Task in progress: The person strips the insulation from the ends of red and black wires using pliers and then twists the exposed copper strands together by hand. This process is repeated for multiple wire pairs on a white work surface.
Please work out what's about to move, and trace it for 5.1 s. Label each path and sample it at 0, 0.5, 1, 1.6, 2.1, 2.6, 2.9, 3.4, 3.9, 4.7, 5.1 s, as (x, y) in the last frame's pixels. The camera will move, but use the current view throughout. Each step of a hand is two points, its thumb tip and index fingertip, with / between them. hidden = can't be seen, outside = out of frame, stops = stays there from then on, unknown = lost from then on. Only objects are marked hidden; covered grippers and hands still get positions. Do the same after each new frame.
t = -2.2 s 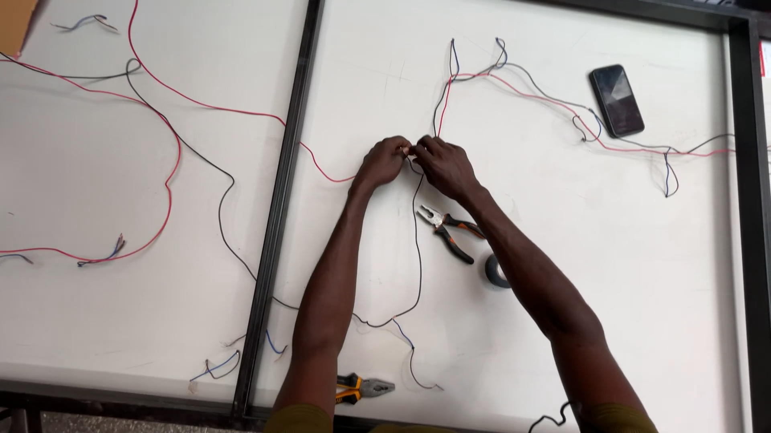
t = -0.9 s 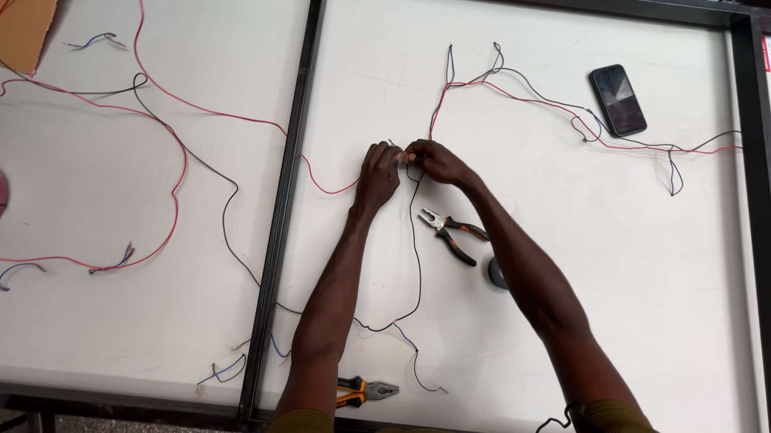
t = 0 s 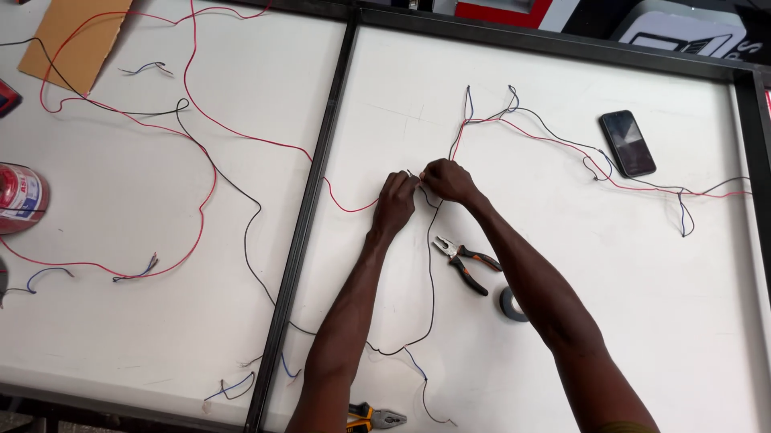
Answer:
long red wire: (418, 182) (417, 184) (418, 182) (416, 184) (410, 183) (412, 184) (413, 188) (411, 183) (388, 220) (425, 248) (421, 245)
short blue and black wire: (425, 195) (413, 176) (422, 193) (425, 200) (407, 176) (417, 189) (407, 178) (421, 197) (416, 182) stops
left hand: (414, 183)/(419, 184) (414, 181)/(418, 183) (413, 181)/(416, 183) (408, 183)/(416, 184) (408, 179)/(412, 182) (407, 182)/(411, 184) (406, 185)/(412, 186) (415, 181)/(407, 175) (382, 227)/(384, 235) (420, 267)/(426, 262) (414, 273)/(417, 252)
right hand: (425, 176)/(426, 183) (425, 187)/(423, 183) (425, 180)/(423, 176) (421, 182)/(420, 191) (420, 184)/(415, 182) (423, 186)/(419, 178) (423, 194)/(423, 190) (414, 169)/(422, 185) (442, 153)/(446, 143) (435, 174)/(424, 178) (431, 163)/(427, 173)

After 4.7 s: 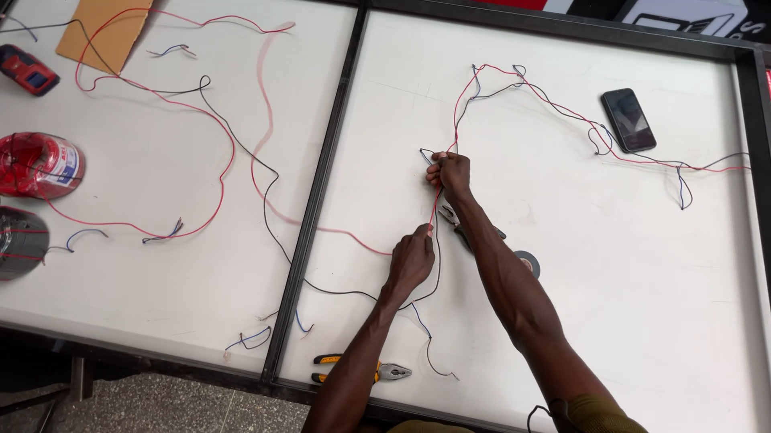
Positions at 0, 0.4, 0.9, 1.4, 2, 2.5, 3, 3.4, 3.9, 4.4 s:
grey and orange pliers: (458, 225) (458, 225) (458, 225) (458, 225) (458, 225) (458, 225) (467, 237) (473, 304) (487, 308) (487, 308)
long red wire: (431, 221) (428, 218) (422, 222) (421, 223) (420, 249) (392, 288) (378, 296) (380, 306) (386, 308) (392, 308)
short blue and black wire: (430, 342) (430, 342) (430, 342) (430, 342) (430, 342) (430, 342) (430, 342) (430, 342) (433, 349) (422, 359)
left hand: (426, 236)/(432, 232) (421, 241)/(423, 223) (416, 248)/(419, 227) (415, 236)/(419, 222) (414, 252)/(405, 264) (388, 299)/(390, 286) (374, 307)/(377, 299) (376, 313)/(379, 305) (384, 313)/(386, 308) (391, 313)/(391, 308)
right hand: (442, 153)/(431, 157) (438, 141)/(434, 151) (444, 114)/(432, 127) (458, 155)/(452, 155) (444, 209)/(441, 212) (430, 241)/(430, 233) (462, 251)/(477, 242) (474, 320)/(474, 299) (445, 387)/(442, 380) (437, 333)/(443, 337)

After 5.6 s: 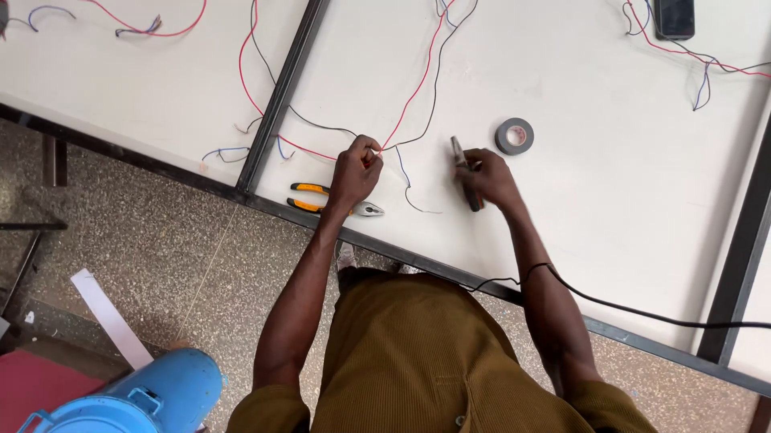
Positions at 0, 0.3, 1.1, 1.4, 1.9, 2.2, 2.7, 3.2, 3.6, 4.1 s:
grey and orange pliers: (465, 172) (453, 176) (404, 162) (398, 162) (381, 151) (388, 148) (405, 145) (467, 156) (482, 179) (482, 179)
short blue and black wire: (407, 188) (407, 188) (407, 188) (407, 188) (407, 188) (407, 188) (407, 188) (407, 188) (400, 191) (391, 185)
left hand: (376, 160)/(377, 152) (378, 160)/(380, 154) (377, 159)/(377, 151) (361, 145)/(369, 132) (342, 130)/(358, 127) (345, 134)/(359, 132) (391, 143)/(388, 147) (380, 153)/(378, 154) (388, 165)/(388, 164) (397, 165)/(396, 159)
right hand: (452, 174)/(461, 158) (443, 182)/(439, 164) (398, 173)/(392, 162) (386, 178)/(382, 163) (378, 169)/(369, 157) (382, 170)/(376, 153) (404, 171)/(396, 146) (468, 179)/(472, 137) (418, 217)/(413, 206) (407, 162)/(415, 159)

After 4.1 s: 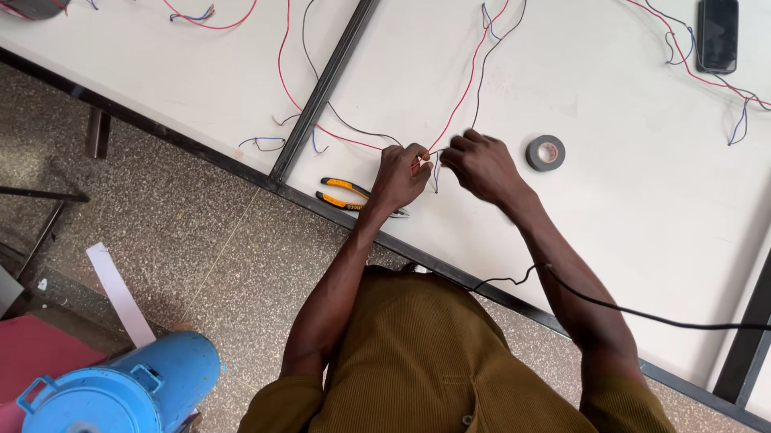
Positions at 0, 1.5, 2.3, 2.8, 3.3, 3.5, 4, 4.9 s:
long black wire: (437, 152) (442, 151) (464, 152) (470, 153) (473, 148) (460, 149) (456, 149) (449, 153)
short blue and black wire: (436, 180) (448, 183) (456, 170) (466, 181) (467, 174) (456, 174) (450, 179) (445, 181)
left hand: (429, 166)/(429, 160) (427, 160)/(427, 157) (426, 164)/(428, 165) (429, 162)/(431, 150) (430, 159)/(434, 157) (429, 160)/(433, 158) (435, 161)/(436, 147) (435, 167)/(438, 161)
right hand: (441, 164)/(449, 162) (436, 150)/(436, 154) (431, 165)/(435, 163) (446, 153)/(435, 130) (442, 159)/(446, 150) (439, 165)/(441, 157) (448, 147)/(446, 147) (442, 154)/(447, 159)

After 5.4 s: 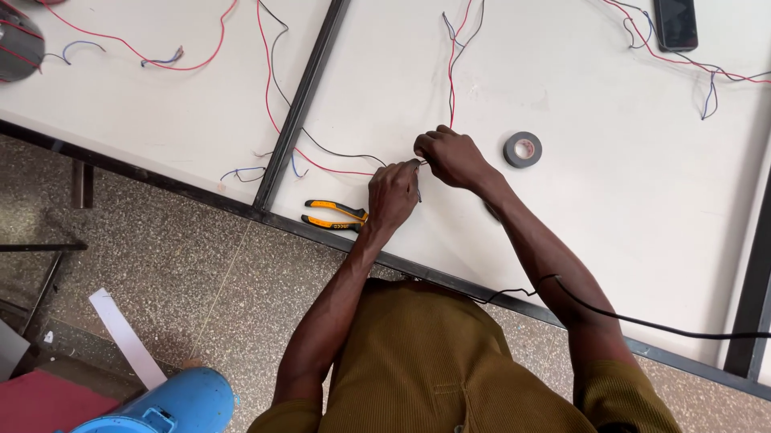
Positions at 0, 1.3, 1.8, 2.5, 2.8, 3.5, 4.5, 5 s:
long black wire: (423, 162) (422, 164) (414, 167) (421, 164) (410, 168) stops
left hand: (414, 169)/(420, 165) (415, 178)/(419, 173) (412, 177)/(412, 173) (413, 172)/(415, 169) (409, 172)/(412, 174) stops
right hand: (426, 154)/(422, 152) (427, 174)/(422, 160) (411, 166)/(420, 165) (423, 170)/(416, 147) (420, 167)/(417, 168) (424, 168)/(420, 170) (414, 165)/(416, 168) (412, 163)/(419, 169)

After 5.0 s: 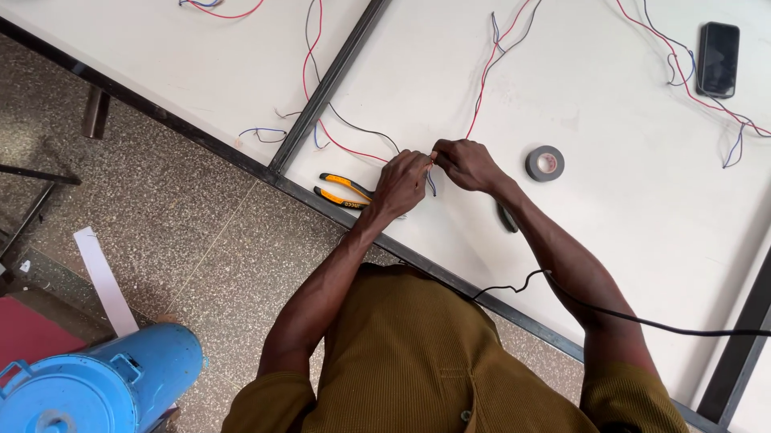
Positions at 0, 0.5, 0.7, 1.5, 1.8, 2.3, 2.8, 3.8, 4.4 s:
grey and orange pliers: (506, 215) (506, 215) (506, 215) (506, 215) (506, 215) (506, 215) (506, 215) (502, 180) (385, 174)
black electrical tape roll: (545, 164) (545, 164) (545, 164) (545, 164) (545, 164) (545, 164) (545, 164) (501, 192) (400, 183)
long red wire: (432, 158) (429, 162) (431, 164) (429, 163) (431, 159) (427, 160) (426, 165) (415, 152) (341, 143)
left hand: (427, 166)/(428, 168) (426, 165)/(427, 169) (425, 166)/(426, 169) (423, 168)/(424, 173) (421, 167)/(425, 169) (421, 162)/(424, 166) (420, 164)/(418, 169) (414, 145)/(408, 147) (309, 106)/(314, 101)
right hand: (433, 153)/(438, 161) (439, 161)/(435, 160) (439, 164)/(438, 165) (434, 162)/(437, 166) (442, 158)/(440, 161) (435, 163)/(432, 162) (436, 164)/(439, 164) (486, 211)/(499, 176) (381, 205)/(391, 175)

